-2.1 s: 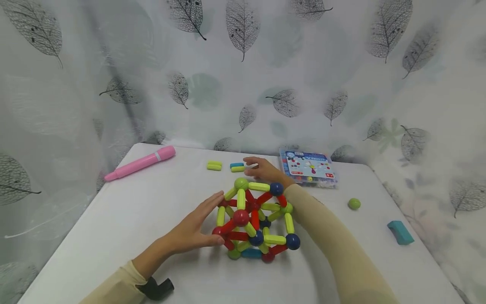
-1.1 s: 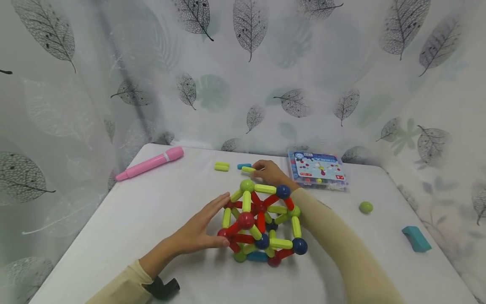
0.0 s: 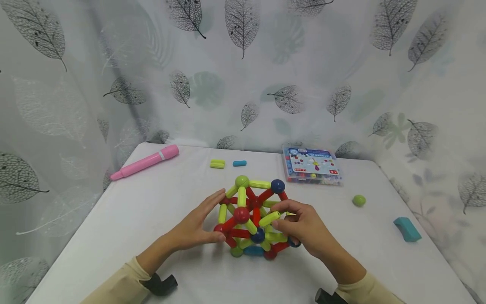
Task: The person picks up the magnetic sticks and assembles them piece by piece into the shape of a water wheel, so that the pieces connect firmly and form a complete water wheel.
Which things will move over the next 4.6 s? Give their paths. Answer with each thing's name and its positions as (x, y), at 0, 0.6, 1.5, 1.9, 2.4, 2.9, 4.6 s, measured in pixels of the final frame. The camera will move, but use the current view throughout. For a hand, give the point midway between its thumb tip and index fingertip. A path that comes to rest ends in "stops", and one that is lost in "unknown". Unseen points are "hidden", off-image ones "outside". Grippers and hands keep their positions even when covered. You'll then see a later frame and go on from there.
green magnetic ball: (358, 200) (358, 200) (358, 200) (358, 200) (355, 202) (299, 205) (283, 219)
right hand: (273, 217) (272, 223) (333, 191) (365, 198) (357, 198) (305, 205) unknown

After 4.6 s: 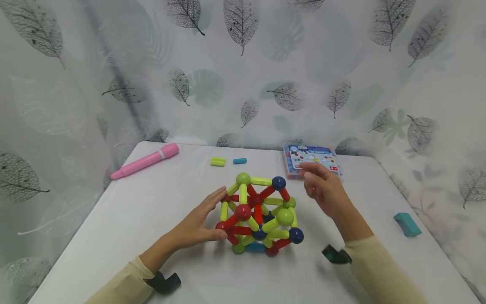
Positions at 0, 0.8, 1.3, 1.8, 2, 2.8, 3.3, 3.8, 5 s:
blue magnetic stick: (240, 160) (240, 160) (240, 163) (281, 156) (295, 178) (296, 224) (291, 228) stops
left hand: (231, 211) (231, 211) (230, 210) (230, 211) (231, 211) (231, 211) (231, 211) (214, 161) (215, 170)

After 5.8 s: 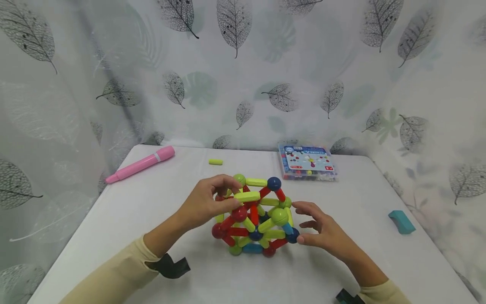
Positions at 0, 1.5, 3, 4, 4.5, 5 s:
yellow-green magnetic stick: (247, 197) (260, 214) (254, 214) stops
left hand: (242, 196) (259, 215) (239, 201) (227, 211) (221, 214) (220, 214)
right hand: (295, 219) (292, 220) (290, 220) (293, 217) (287, 214) (251, 166)

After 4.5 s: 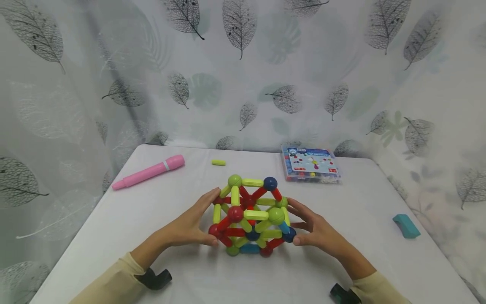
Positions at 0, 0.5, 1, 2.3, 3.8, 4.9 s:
yellow-green magnetic stick: (219, 162) (219, 162) (220, 163) (279, 159) (275, 198) (273, 191)
right hand: (290, 216) (255, 167) (228, 161) (283, 165) (278, 203) (289, 211)

